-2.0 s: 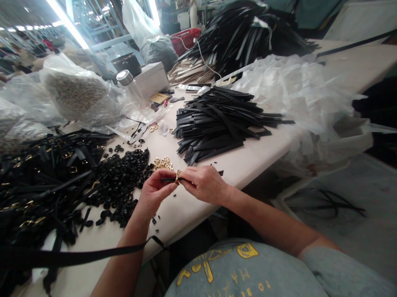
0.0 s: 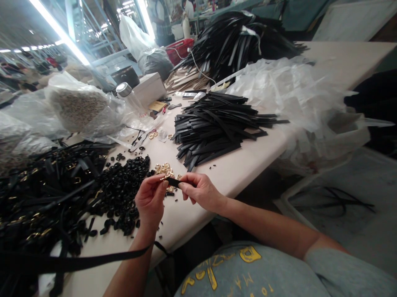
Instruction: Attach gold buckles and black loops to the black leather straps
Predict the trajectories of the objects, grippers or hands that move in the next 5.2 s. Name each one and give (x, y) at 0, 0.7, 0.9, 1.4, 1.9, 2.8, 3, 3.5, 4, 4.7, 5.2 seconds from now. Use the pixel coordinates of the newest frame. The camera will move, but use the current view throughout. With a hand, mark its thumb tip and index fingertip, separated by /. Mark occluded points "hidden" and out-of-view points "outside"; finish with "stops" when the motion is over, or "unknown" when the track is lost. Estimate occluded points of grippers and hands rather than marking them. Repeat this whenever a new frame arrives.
black leather strap: (174, 182) (172, 184) (171, 184) (172, 177) (174, 181) (176, 185) (177, 185) (177, 183) (175, 185) (183, 189) (182, 177)
gold buckle: (164, 178) (164, 175) (161, 177) (174, 178) (171, 181) (178, 183) (177, 183) (178, 181) (180, 181) (180, 189) (180, 181)
left hand: (166, 182)/(161, 178) (163, 181)/(161, 177) (162, 182)/(158, 179) (171, 188)/(166, 184) (165, 183)/(164, 178) (177, 187)/(174, 185) (175, 185)/(171, 185) (175, 183)/(173, 183) (171, 185)/(173, 181) (183, 193)/(180, 189) (178, 185)/(177, 185)
right hand: (178, 186)/(178, 189) (175, 184)/(177, 190) (173, 185)/(174, 191) (172, 182)/(173, 186) (175, 183)/(170, 184) (183, 189)/(177, 191) (181, 190)/(179, 192) (181, 189)/(182, 193) (181, 186)/(187, 192) (184, 184)/(189, 185) (179, 193)/(183, 187)

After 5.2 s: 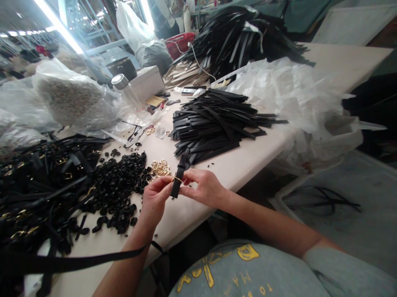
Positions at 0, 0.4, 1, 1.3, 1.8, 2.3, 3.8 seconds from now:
black leather strap: (180, 175) (179, 160) (173, 156) (172, 164) (172, 168) (180, 159) (184, 169)
gold buckle: (177, 179) (180, 177) (183, 170) (180, 177) (181, 177) (186, 174) hidden
small black loop: hidden hidden hidden hidden hidden (177, 169) (192, 179)
left hand: (175, 183)/(174, 182) (182, 184)/(181, 185) (136, 188)/(135, 188) (143, 202)/(144, 201) (144, 232)/(141, 232) (178, 172)/(172, 172) (190, 183)/(191, 177)
right hand: (177, 191)/(180, 184) (178, 180)/(173, 180) (182, 171)/(182, 177) (181, 173)/(184, 181) (179, 177)/(184, 183) (186, 171)/(189, 178) unknown

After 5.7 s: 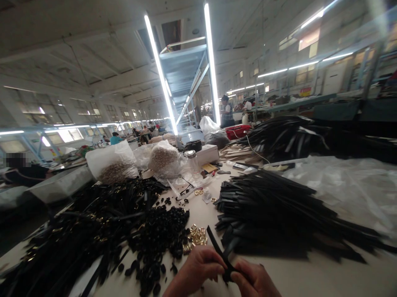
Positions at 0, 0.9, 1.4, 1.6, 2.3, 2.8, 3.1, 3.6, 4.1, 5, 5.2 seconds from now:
black leather strap: (220, 254) (225, 248) (223, 242) (228, 246) (227, 257) (227, 257) (227, 254) (225, 252) (226, 249) (216, 234) (215, 234)
small black loop: (227, 275) (225, 259) (227, 255) (225, 257) (224, 258) (226, 261) (227, 262) (226, 258) (230, 259) (224, 249) (223, 250)
left hand: (226, 269)/(226, 269) (223, 261)/(221, 252) (226, 260)/(224, 252) (225, 257)/(221, 251) (223, 258)/(219, 252) (225, 260)/(222, 252) (226, 262)/(221, 254) (225, 259)/(222, 251) (228, 262)/(226, 257) (223, 258)/(225, 258) (223, 259)/(225, 263)

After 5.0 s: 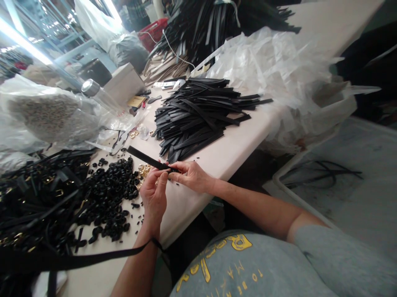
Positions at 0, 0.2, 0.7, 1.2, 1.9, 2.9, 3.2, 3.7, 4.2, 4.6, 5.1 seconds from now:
black leather strap: (153, 162) (153, 161) (163, 166) (154, 171) (156, 168) (156, 173) (153, 169) (155, 167) (17, 267) hidden hidden
small black loop: (165, 167) (165, 168) (168, 171) (167, 174) (169, 173) (167, 176) (168, 173) hidden hidden hidden hidden
black leather strap: (176, 157) (176, 157) (176, 157) (176, 157) (176, 157) (176, 157) (176, 157) (176, 157) (176, 157) (176, 157) (176, 166)
left hand: (165, 174)/(168, 173) (166, 174)/(170, 175) (154, 169)/(154, 165) (163, 172)/(162, 170) (167, 173)/(168, 168) (165, 170)/(168, 171) (168, 170)/(171, 168) (167, 170)/(173, 173) (2, 260)/(29, 248) unknown
right hand: (168, 176)/(165, 173) (171, 177)/(168, 179) (171, 175)/(174, 180) (172, 177)/(174, 182) (172, 175)/(176, 181) (173, 177)/(174, 183) (173, 175)/(176, 182) (169, 176)/(175, 180) (171, 178)/(173, 174) (169, 179)/(170, 179) (182, 159)/(175, 157)

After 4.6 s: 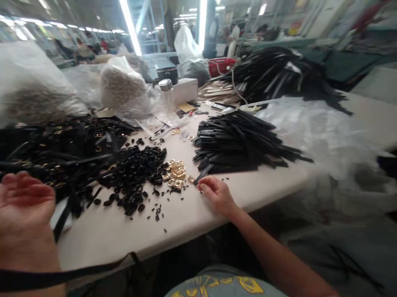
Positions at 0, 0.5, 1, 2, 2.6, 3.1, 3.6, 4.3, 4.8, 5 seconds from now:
black leather strap: (202, 175) (203, 175) (193, 179) (189, 177) (198, 189) (206, 191) (206, 190) (206, 192) (208, 189) (207, 189)
right hand: (201, 185)/(199, 185) (213, 173)/(208, 168) (202, 175)/(195, 173) (193, 180)/(191, 172) (196, 190)/(197, 187) (203, 191)/(204, 192) (209, 191)/(209, 190) (204, 192)/(204, 192) (207, 189)/(209, 193) (207, 189)/(209, 193)

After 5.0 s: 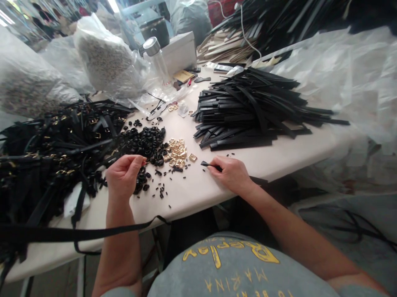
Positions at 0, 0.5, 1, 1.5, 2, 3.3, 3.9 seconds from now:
black leather strap: (212, 166) (212, 166) (212, 164) (207, 161) (207, 172) (203, 165) (202, 168)
small black loop: hidden hidden (170, 146) (195, 157) (199, 170) (208, 168) (204, 169)
left hand: (141, 157)/(143, 159) (149, 154)/(149, 155) (168, 146)/(165, 147) (194, 157)/(188, 158) (197, 169)/(194, 166) (206, 166)/(202, 163) (204, 168)/(199, 170)
right hand: (211, 166)/(213, 170) (211, 166)/(212, 169) (210, 166)/(212, 168) (203, 160)/(204, 162) (205, 174)/(207, 174) (211, 164)/(204, 155) (204, 174)/(209, 182)

